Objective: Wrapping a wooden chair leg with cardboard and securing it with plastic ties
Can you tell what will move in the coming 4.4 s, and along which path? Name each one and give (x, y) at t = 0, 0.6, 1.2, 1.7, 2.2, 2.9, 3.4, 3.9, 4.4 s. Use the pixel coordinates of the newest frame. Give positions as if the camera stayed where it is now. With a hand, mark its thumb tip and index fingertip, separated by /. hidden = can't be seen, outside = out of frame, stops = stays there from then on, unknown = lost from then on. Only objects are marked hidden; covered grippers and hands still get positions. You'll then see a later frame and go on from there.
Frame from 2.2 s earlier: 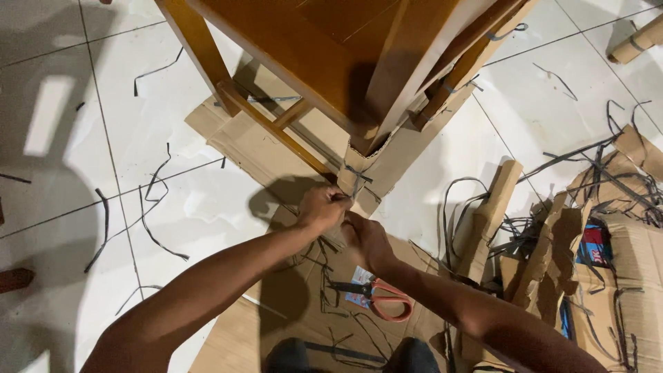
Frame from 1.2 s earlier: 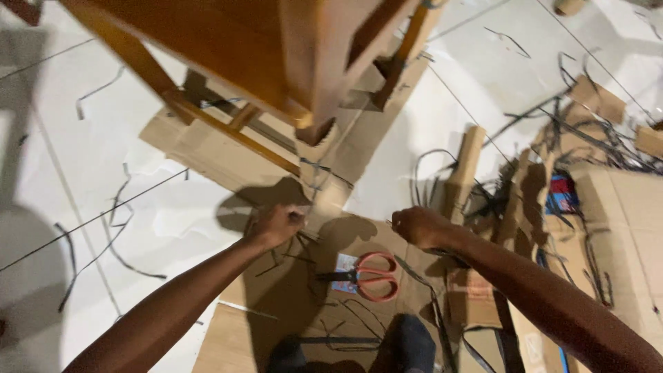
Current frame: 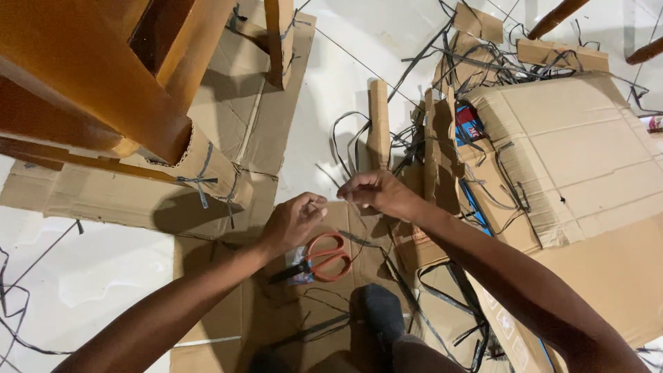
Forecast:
long black plastic tie: (381, 251) (382, 251) (348, 232) (324, 194) (318, 179) (318, 212) (278, 234) (312, 224) (307, 230)
left hand: (324, 216)/(325, 208) (340, 235)/(342, 231) (340, 230)/(340, 220) (305, 197)/(306, 201) (247, 221)/(254, 221) (254, 254)/(263, 248) (242, 248)/(244, 252) (198, 222)/(202, 217) (222, 231)/(226, 226)
right hand: (347, 198)/(343, 193) (398, 240)/(397, 240) (370, 244)/(361, 240) (346, 198)/(346, 199) (372, 155)/(373, 153) (351, 187)/(349, 173) (283, 234)/(279, 231) (295, 161)/(298, 163) (279, 182)/(278, 184)

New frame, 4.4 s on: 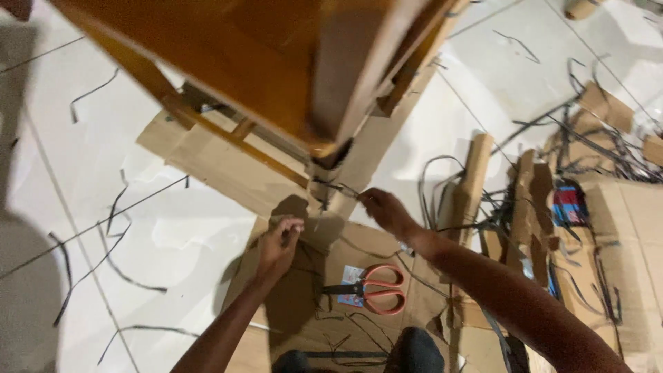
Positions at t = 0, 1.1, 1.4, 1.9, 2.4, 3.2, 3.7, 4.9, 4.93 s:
long black plastic tie: (371, 254) (455, 272) (449, 281) (463, 288) (469, 284) (461, 277) (454, 274) (385, 276) (385, 274)
torn folded cardboard strip: (529, 205) (529, 205) (529, 205) (529, 205) (526, 222) (520, 226) (511, 221) (510, 211) (510, 211)
left hand: (300, 227)/(304, 223) (470, 246)/(466, 248) (485, 230)/(491, 243) (454, 263)/(452, 277) (483, 241)/(476, 241) (467, 239)/(462, 241) (455, 239)/(450, 244) (413, 206)/(411, 209) (415, 211)/(412, 214)
right hand: (362, 200)/(359, 201) (495, 318)/(501, 311) (462, 332)/(460, 335) (542, 298)/(532, 287) (546, 244)/(532, 237) (569, 217)/(558, 211) (525, 224)/(525, 222) (470, 264)/(468, 265) (470, 255)/(465, 254)

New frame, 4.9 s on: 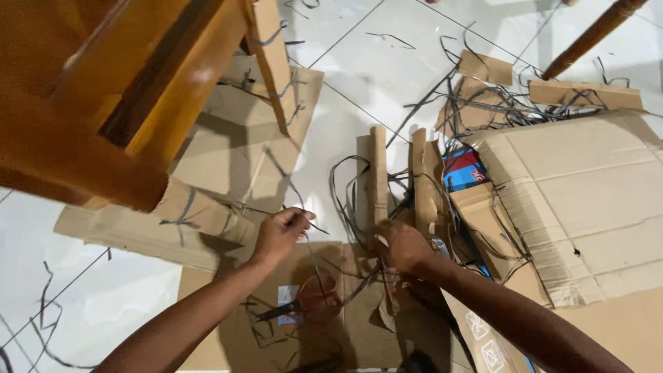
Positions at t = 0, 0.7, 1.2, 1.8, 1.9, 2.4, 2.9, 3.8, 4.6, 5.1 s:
long black plastic tie: (319, 282) (327, 339) (294, 203) stops
short black plastic tie: (288, 182) (304, 213) (287, 246) (307, 183) (285, 195) (260, 219) (255, 223) (249, 249) (261, 245) (250, 253)
left hand: (310, 216)/(311, 219) (310, 291)/(316, 282) (267, 252)/(273, 243) (231, 247)/(230, 234) (234, 237)/(238, 227) (243, 238)/(241, 223) (228, 226)/(229, 231) (243, 240)/(245, 243) (258, 244)/(258, 238) (258, 237)/(258, 241)
right hand: (374, 240)/(371, 241) (308, 229)/(303, 233) (311, 260)/(304, 267) (306, 193)/(305, 194) (295, 200)/(293, 202) (260, 215)/(260, 214) (266, 218)/(270, 219) (251, 250)/(251, 253) (260, 253)/(260, 250) (254, 259)/(255, 258)

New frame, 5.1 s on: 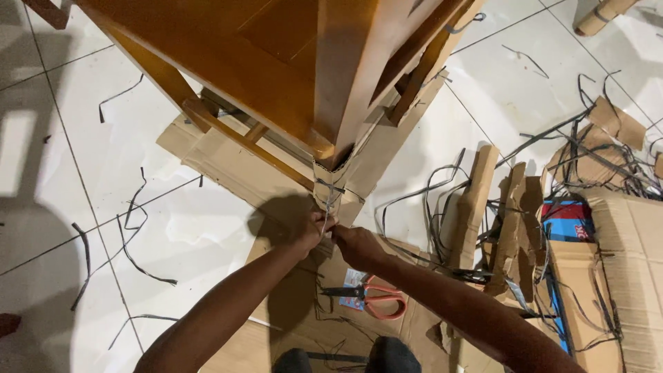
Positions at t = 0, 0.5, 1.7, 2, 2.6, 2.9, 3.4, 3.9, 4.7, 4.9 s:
short black plastic tie: (329, 230) (328, 237) (329, 225) (330, 224) (331, 220) (333, 220) (332, 219) (329, 225) (333, 213) (331, 213)
left hand: (339, 217)/(334, 219) (338, 222)/(331, 226) (320, 230)/(325, 226) (324, 231)/(326, 228) (324, 211)/(328, 222) (328, 219)/(327, 229) (330, 225)/(330, 219) (324, 227)/(326, 221) (319, 220)/(316, 228) (321, 221)/(314, 231)
right hand: (337, 238)/(338, 238) (336, 248)/(330, 239) (340, 226)/(339, 227) (337, 223)/(336, 225) (334, 222)/(338, 225) (338, 218)/(342, 225) (337, 219)/(337, 220) (335, 225)/(332, 224) (351, 215)/(351, 213) (349, 217)/(349, 217)

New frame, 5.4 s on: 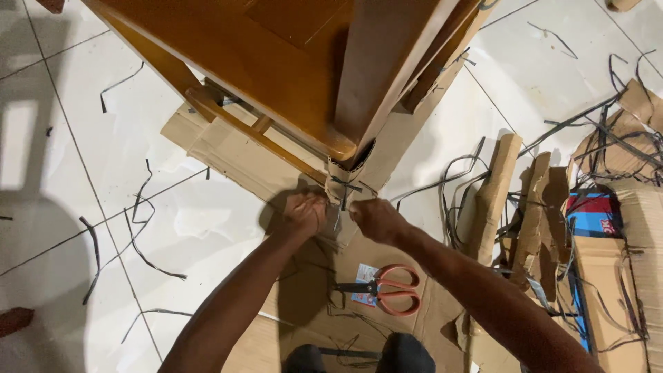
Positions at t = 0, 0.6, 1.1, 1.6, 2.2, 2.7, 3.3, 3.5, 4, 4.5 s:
left hand: (326, 198)/(333, 202) (321, 196)/(327, 203) (342, 226)/(330, 232) (327, 214)/(318, 228) (338, 228)/(340, 221) (338, 228)/(337, 223) (338, 223)/(335, 223) (331, 219)/(331, 218) (333, 210)/(335, 206) (339, 212)/(338, 209)
right hand: (355, 210)/(355, 218) (353, 220)/(356, 224) (353, 198)/(356, 202) (370, 216)/(367, 218) (360, 212)/(353, 206) (355, 211)/(352, 208) (347, 213)/(341, 211) (341, 213)/(340, 211) (343, 213)/(345, 214) (343, 210)/(348, 210)

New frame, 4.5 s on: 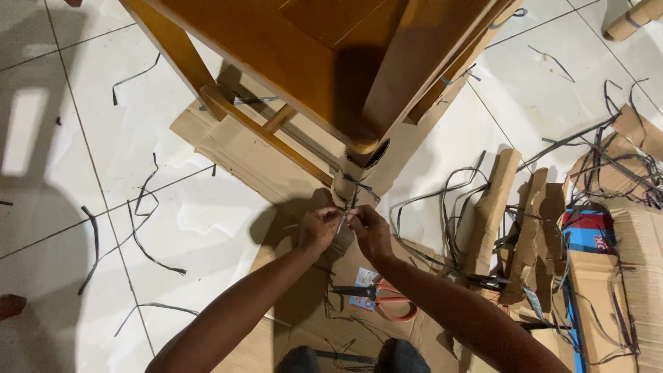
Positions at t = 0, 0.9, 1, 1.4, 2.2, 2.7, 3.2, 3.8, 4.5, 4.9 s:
left hand: (343, 217)/(342, 214) (336, 223)/(342, 220) (335, 223)/(342, 219) (336, 222)/(343, 218) (343, 216)/(343, 213) (341, 215)/(340, 215) (341, 216)/(338, 222) (348, 214)/(346, 220) (348, 213)/(338, 214) (313, 195)/(306, 183)
right hand: (348, 215)/(352, 215) (348, 217)/(349, 215) (348, 218)/(349, 214) (347, 217)/(350, 213) (350, 218)/(351, 213) (368, 222)/(368, 220) (362, 226)/(364, 227) (353, 230)/(348, 234) (352, 246)/(350, 242) (390, 182)/(385, 168)

